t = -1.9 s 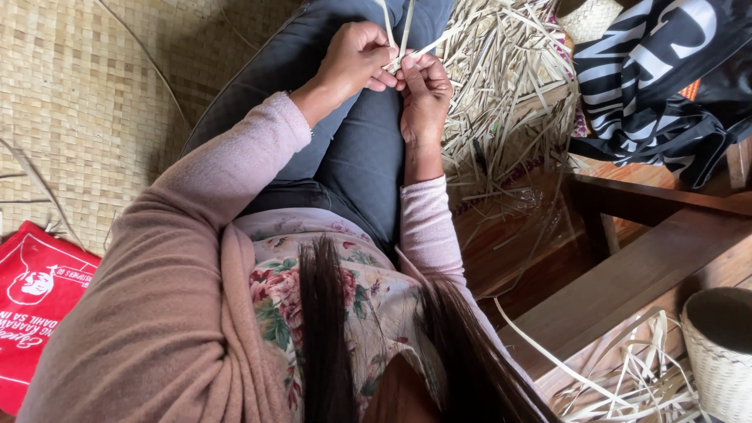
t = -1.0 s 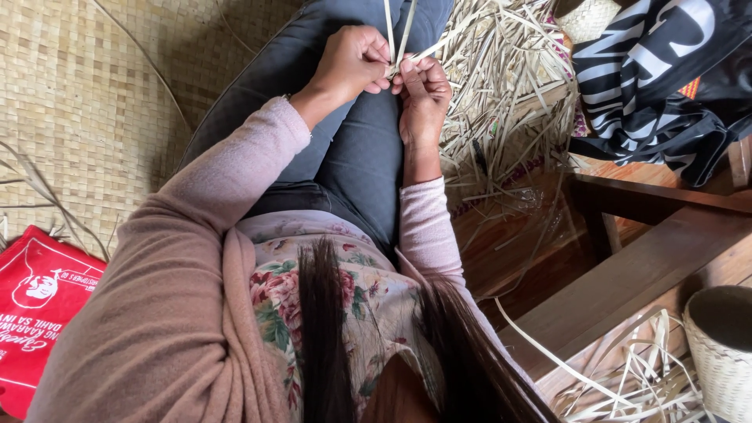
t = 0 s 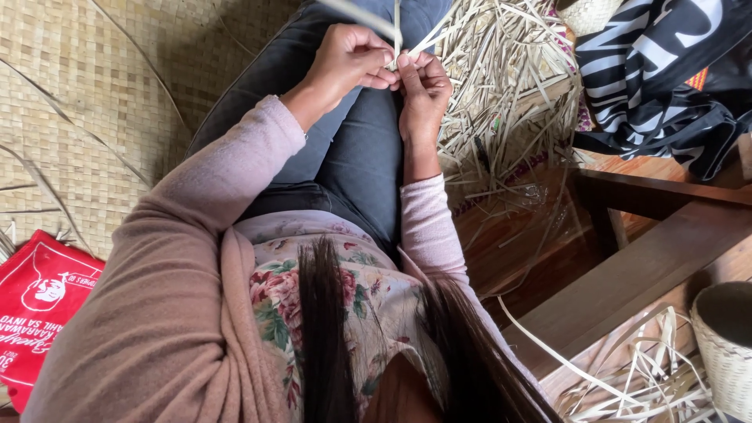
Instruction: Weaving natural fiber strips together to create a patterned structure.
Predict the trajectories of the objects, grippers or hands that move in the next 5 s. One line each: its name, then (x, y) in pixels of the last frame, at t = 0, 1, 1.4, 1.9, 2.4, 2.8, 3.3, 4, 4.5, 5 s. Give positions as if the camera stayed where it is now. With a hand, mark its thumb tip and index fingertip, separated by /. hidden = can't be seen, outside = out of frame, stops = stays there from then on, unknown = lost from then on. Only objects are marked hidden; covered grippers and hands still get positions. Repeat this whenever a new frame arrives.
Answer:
left hand: (390, 59)/(393, 56) (395, 65)/(390, 64) (393, 65)/(392, 64) (393, 62)/(388, 62) (391, 61)/(391, 60) (388, 63)/(387, 56) (387, 67)/(388, 64) (394, 78)/(390, 68) (396, 58)/(392, 54) (395, 47)/(395, 45)

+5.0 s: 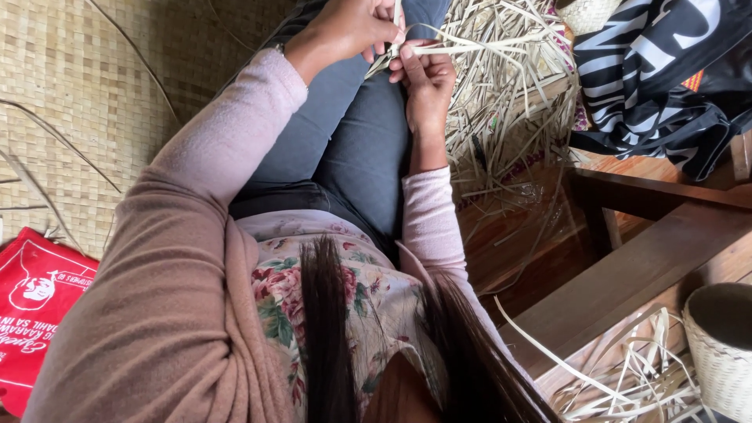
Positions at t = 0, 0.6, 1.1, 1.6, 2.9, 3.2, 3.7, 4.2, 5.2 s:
small woven piece of pale fiber strips: (394, 51) (396, 50) (411, 51) stops
left hand: (398, 37)/(397, 36) (396, 35)/(400, 30) (415, 52)/(415, 41) (408, 47)/(412, 47) (404, 48)/(408, 51) (407, 51)/(407, 51) (409, 49)/(406, 50) (413, 48)/(407, 48) (415, 46)/(410, 44)
right hand: (408, 51)/(405, 44) (401, 55)/(406, 45) (416, 58)/(419, 56) (411, 63)/(419, 60) (424, 59)/(420, 58) (425, 60)/(424, 61) (425, 56)/(428, 55) (421, 56)/(421, 50) (431, 55)/(436, 37)

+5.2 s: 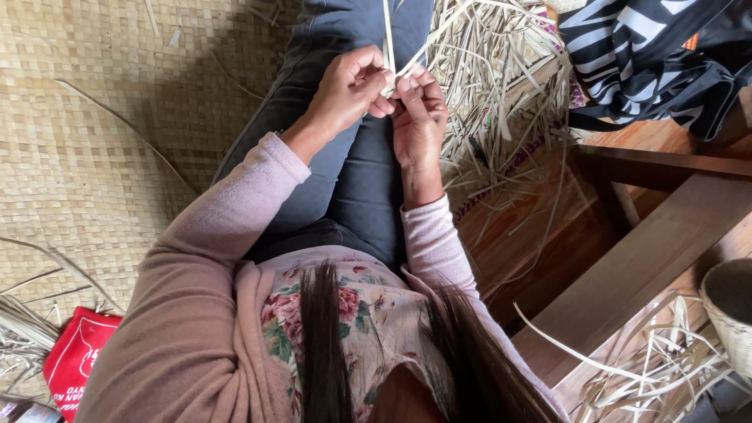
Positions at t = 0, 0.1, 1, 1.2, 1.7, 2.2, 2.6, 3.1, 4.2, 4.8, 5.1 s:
left hand: (391, 80)/(386, 79) (393, 79)/(387, 80) (385, 77)/(385, 75) (385, 73)/(383, 73) (388, 77)/(387, 76) (385, 94)/(387, 74) (385, 90)/(386, 93) (388, 86)/(385, 88) (387, 86)/(387, 83) (385, 82)/(380, 81) (380, 77)/(378, 73)
right hand: (409, 84)/(411, 66) (407, 83)/(407, 75) (404, 81)/(404, 79) (389, 92)/(392, 86) (396, 89)/(390, 85) (404, 86)/(410, 86) (404, 85)/(405, 80) (401, 84)/(400, 85) (396, 91)/(400, 81) (408, 80)/(404, 85) (406, 85)/(404, 73)

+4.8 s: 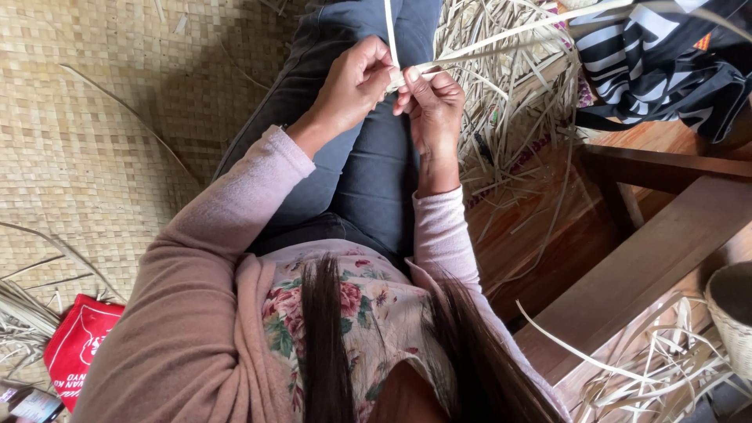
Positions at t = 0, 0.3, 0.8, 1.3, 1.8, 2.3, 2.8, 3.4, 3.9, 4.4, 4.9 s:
left hand: (393, 75)/(388, 74) (388, 70)/(387, 65) (395, 70)/(389, 63) (397, 73)/(392, 71) (396, 71)/(395, 72) (397, 67)/(395, 73) (397, 74)/(397, 75) (396, 73)/(397, 68) (402, 75)/(404, 71) (393, 61)/(399, 53) (397, 83)/(402, 68)
right hand: (417, 74)/(413, 79) (414, 79)/(413, 66) (407, 80)/(402, 69) (410, 78)/(411, 70) (409, 79)/(411, 70) (399, 81)/(401, 73) (402, 81)/(403, 75) (406, 77)/(406, 75) (418, 71)/(410, 78) (408, 74)/(411, 70) (407, 71)/(412, 67)

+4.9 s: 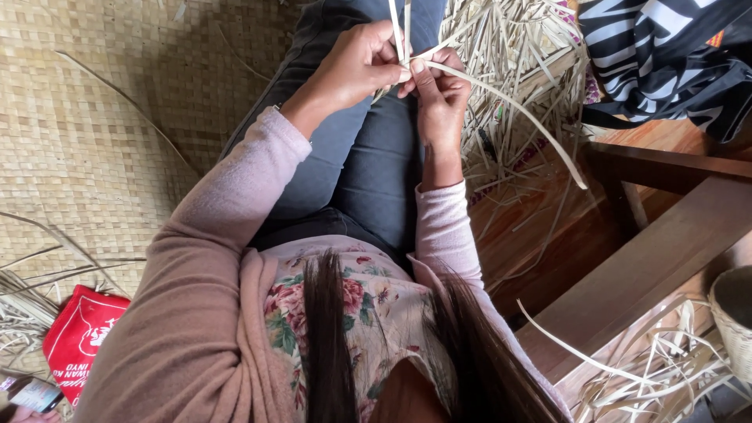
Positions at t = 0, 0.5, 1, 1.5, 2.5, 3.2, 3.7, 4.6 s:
small woven piece of pale fiber strips: (407, 65) (408, 66) (409, 62) (421, 83) (405, 59) (397, 53) (402, 50) (425, 51)
metal scissors: hidden hidden hidden hidden (433, 144) (509, 143) (566, 100) hidden
left hand: (406, 77)/(412, 61) (402, 75)/(404, 67) (401, 71)/(399, 70) (414, 88)/(414, 87) (404, 61)/(403, 60) (398, 53)/(396, 56) (407, 54)/(401, 53) (404, 70)/(400, 61)
right hand: (417, 64)/(421, 60) (417, 66)/(418, 61) (416, 66)/(420, 55) (424, 83)/(426, 72) (432, 128)/(448, 118) (521, 132)/(510, 133) (591, 72)/(591, 59) outside

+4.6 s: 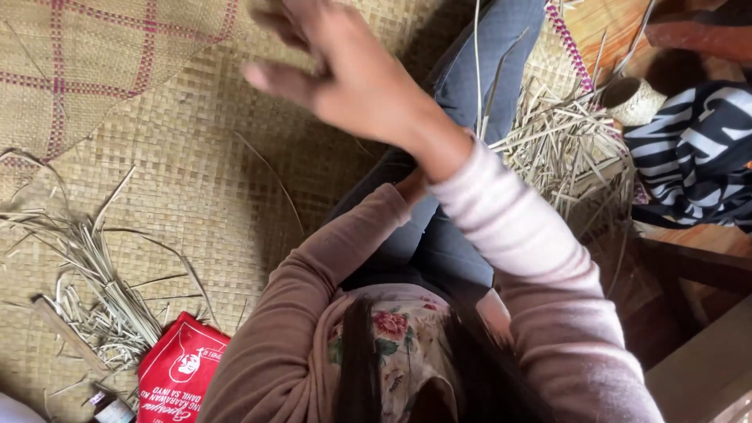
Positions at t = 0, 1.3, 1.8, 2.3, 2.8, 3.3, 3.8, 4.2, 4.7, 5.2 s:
small woven piece of pale fiber strips: (482, 141) (470, 153) (471, 150) (467, 152) (467, 154) (462, 154) (467, 149) (471, 161) (466, 153) (470, 153)
left hand: (463, 156)/(459, 149) (472, 145)/(466, 150) (470, 145)/(464, 142) (464, 150)/(460, 134) (464, 154)/(464, 152) (460, 152)/(462, 151) (466, 151)/(468, 148) (474, 165)/(468, 162) (463, 149)/(460, 153) (468, 153)/(465, 152)
right hand: (253, 76)/(264, 2) (478, 156)/(479, 152) (477, 154)/(475, 152) (473, 155)/(472, 150) (478, 154)/(476, 160) (477, 155)/(475, 152) (473, 158)/(472, 147) (479, 163)/(481, 160) (469, 157)/(472, 152) (475, 155)/(478, 151)

